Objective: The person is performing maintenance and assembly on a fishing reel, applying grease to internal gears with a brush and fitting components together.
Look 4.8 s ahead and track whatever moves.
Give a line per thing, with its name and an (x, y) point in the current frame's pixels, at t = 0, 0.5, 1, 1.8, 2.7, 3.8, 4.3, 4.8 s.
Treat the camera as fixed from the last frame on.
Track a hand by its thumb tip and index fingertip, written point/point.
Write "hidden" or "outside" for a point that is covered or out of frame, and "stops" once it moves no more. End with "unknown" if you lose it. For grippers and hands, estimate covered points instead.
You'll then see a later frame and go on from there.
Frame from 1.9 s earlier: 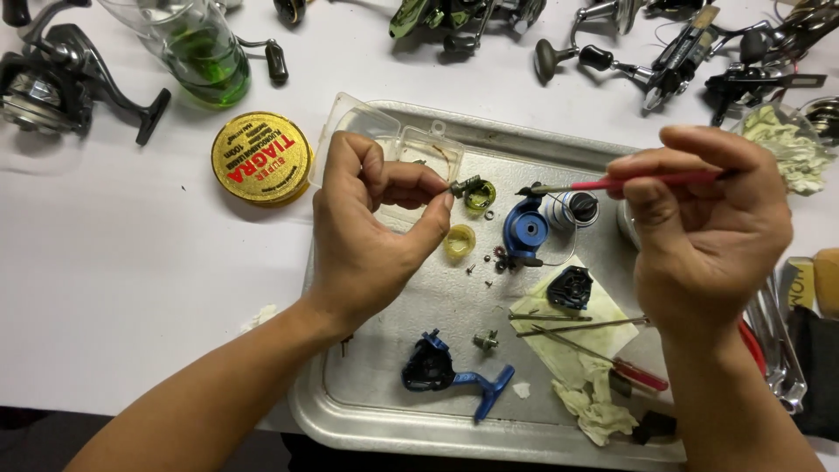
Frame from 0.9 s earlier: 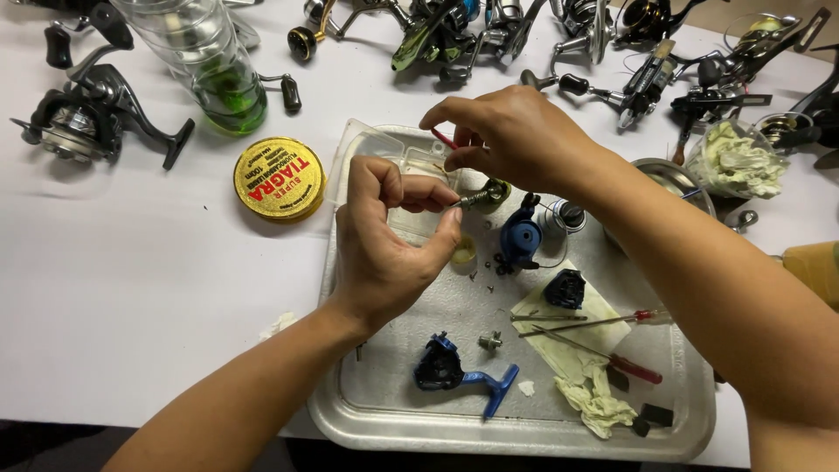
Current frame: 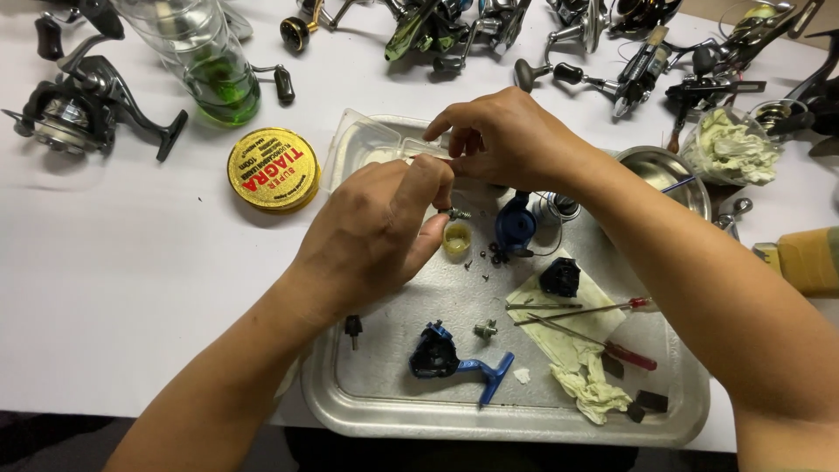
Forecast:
small metal pinion gear: (456, 214) (469, 221) (488, 236) (498, 246) (505, 250) (516, 246) stops
left hand: (436, 215)/(436, 196) (450, 223)/(451, 205) (475, 243)/(467, 225) (468, 236)/(483, 240) (487, 251)/(480, 229) (499, 249)/(478, 220) (506, 272)/(472, 229) (504, 267)/(458, 219)
right hand: (458, 165)/(431, 141) (520, 160)/(511, 161) (483, 241)/(489, 224) (504, 249)/(508, 220) (518, 255)/(519, 242) (513, 253)/(525, 242) (528, 251)/(527, 237) (519, 250)/(515, 236)

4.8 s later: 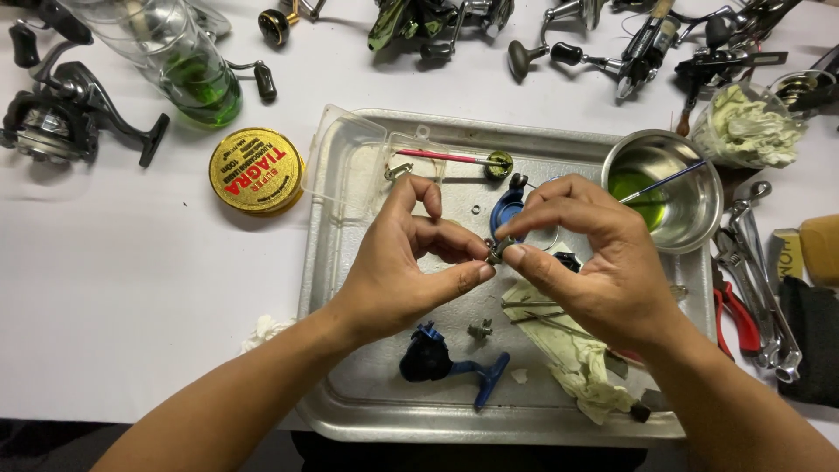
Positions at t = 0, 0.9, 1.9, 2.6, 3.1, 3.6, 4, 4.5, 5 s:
red-handled brush: (450, 157) (441, 135) (549, 142) (546, 133) (649, 132) (649, 255) (629, 278) (599, 285) (591, 291)
small metal pinion gear: (499, 248) (469, 214) (469, 206) (468, 205) (480, 216) (505, 276) stops
left hand: (491, 271)/(441, 221) (455, 228)/(405, 195) (455, 222)/(407, 194) (455, 220)/(406, 194) (466, 234)/(422, 204) (496, 271)/(449, 239) stops
right hand: (505, 253)/(503, 236) (449, 152)/(432, 130) (533, 150)/(533, 140) (532, 141)/(539, 128) (664, 129)/(673, 121) (662, 267)/(680, 243) (633, 294)/(660, 284) (625, 300)/(646, 300) (614, 316)/(643, 320)

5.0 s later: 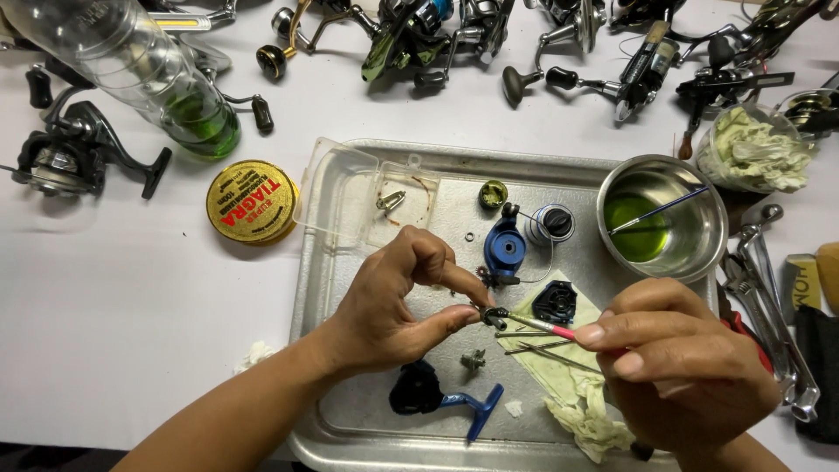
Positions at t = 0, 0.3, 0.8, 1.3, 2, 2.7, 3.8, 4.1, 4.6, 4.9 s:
red-handled brush: (572, 334) (581, 338) (574, 351) (563, 360) (610, 333) (609, 185) (536, 181) (538, 178) (598, 156) (598, 218)
small metal pinion gear: (493, 317) (491, 315) (490, 305) (490, 305) (490, 306) (461, 248) (462, 246) (462, 246) (465, 251) (484, 292)
left hand: (479, 311)/(434, 280) (477, 307)/(429, 278) (478, 303)/(430, 271) (478, 304)/(431, 270) (478, 303)/(433, 271) (445, 259)/(406, 237) (446, 260)/(402, 239) (446, 259)/(402, 238) (450, 264)/(412, 239) (467, 296)/(426, 267)
right hand: (597, 360)/(627, 366) (613, 367)/(638, 373) (587, 373)/(612, 384) (582, 392)/(594, 388) (599, 334)/(630, 329) (611, 188)/(621, 177) (518, 185)/(523, 176) (528, 177)/(537, 164) (619, 138)/(616, 136) (618, 215)/(615, 172)

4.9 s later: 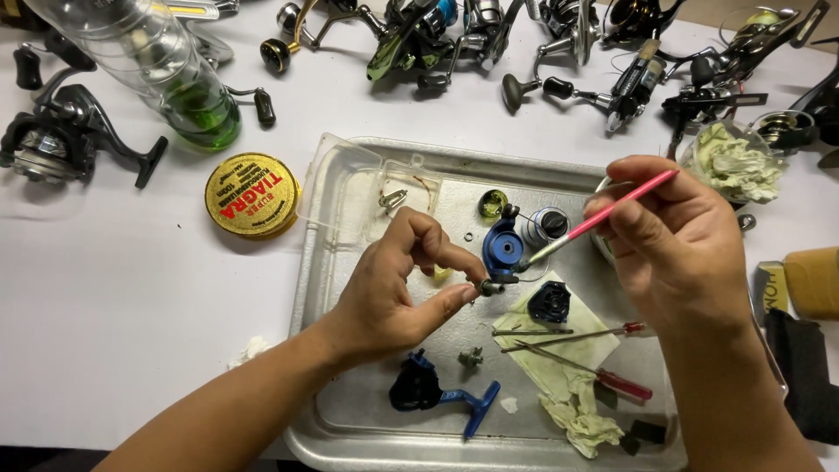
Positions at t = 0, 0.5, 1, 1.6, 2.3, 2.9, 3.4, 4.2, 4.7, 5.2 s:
red-handled brush: (598, 219) (600, 259) (594, 277) (601, 281) (591, 302) (600, 305) (596, 287) (605, 272) (615, 286) (605, 282)
small metal pinion gear: (490, 287) (497, 305) (500, 305) (500, 310) (496, 316) (495, 305) (492, 295) (490, 289) (484, 275) (485, 276)
left hand: (473, 291)/(435, 262) (480, 304)/(447, 270) (481, 304)/(445, 273) (480, 306)/(449, 274) (483, 307)/(443, 281) (480, 300)/(442, 271) (479, 293)/(440, 265) (478, 291)/(436, 263) (470, 281)/(426, 248) (472, 282)/(420, 251)
right hand: (619, 215)/(614, 176) (622, 274)/(637, 229) (602, 287)/(625, 259) (620, 283)/(641, 265) (602, 310)/(629, 289) (607, 308)/(626, 298) (594, 293)/(625, 279) (602, 272)/(623, 261) (614, 287)/(643, 277) (598, 281)/(628, 274)

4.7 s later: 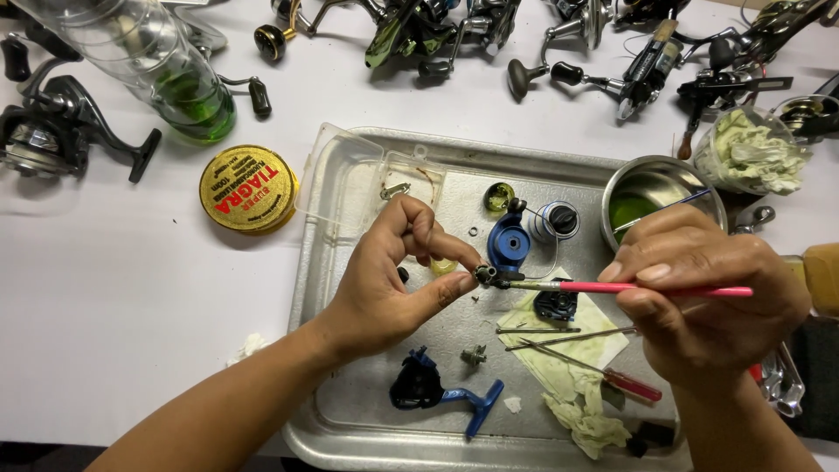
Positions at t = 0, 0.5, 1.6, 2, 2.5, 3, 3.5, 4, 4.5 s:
red-handled brush: (624, 287) (613, 283) (611, 319) (601, 343) (576, 335) (580, 335) (595, 314) (607, 191) (561, 180)
small metal pinion gear: (485, 274) (486, 275) (482, 269) (482, 269) (484, 269) (483, 270) (482, 271) (468, 236) (470, 239)
left hand: (470, 280)/(425, 246) (472, 281)/(418, 249) (471, 276)/(419, 244) (470, 274)/(418, 245) (470, 277)/(418, 245) (469, 276)/(417, 244) (470, 277)/(417, 247) (448, 248)/(410, 231) (448, 251)/(412, 232)
right hand: (622, 288)/(655, 278) (605, 282)/(639, 275) (591, 325)/(631, 324) (579, 354)/(613, 347) (557, 349)/(594, 347) (566, 338)/(613, 346) (589, 305)/(636, 325) (598, 197)/(630, 186) (555, 184)/(566, 163)

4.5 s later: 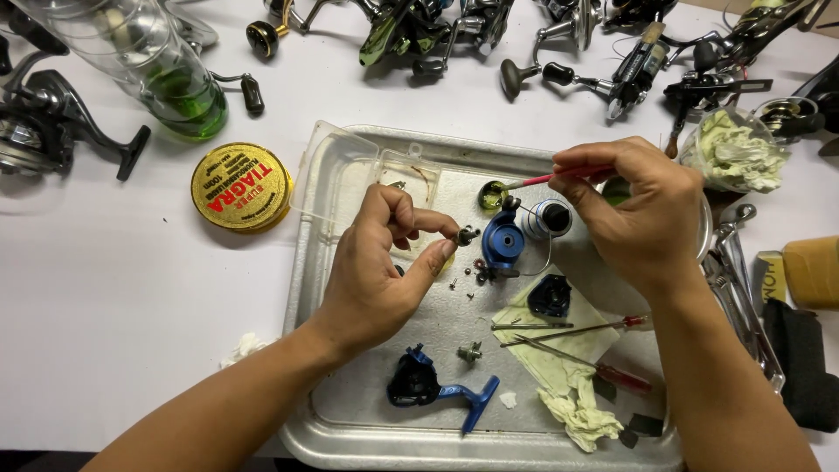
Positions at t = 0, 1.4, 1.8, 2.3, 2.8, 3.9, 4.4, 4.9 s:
red-handled brush: (556, 177) (582, 162) (609, 208) (588, 255) (576, 266) (604, 240) (577, 173) (549, 179)
small metal pinion gear: (468, 235) (467, 242) (490, 281) (494, 298) (495, 300) (493, 297) stops
left hand: (446, 247)/(411, 229) (449, 251)/(419, 234) (470, 280)/(439, 257) (475, 295)/(443, 267) stops
right hand: (550, 181)/(561, 160) (590, 155)/(610, 121) (636, 211)/(669, 147) (622, 258)/(653, 208) (608, 269)/(638, 239) (651, 247)/(699, 222) (580, 170)/(604, 151) (547, 178)/(559, 166)

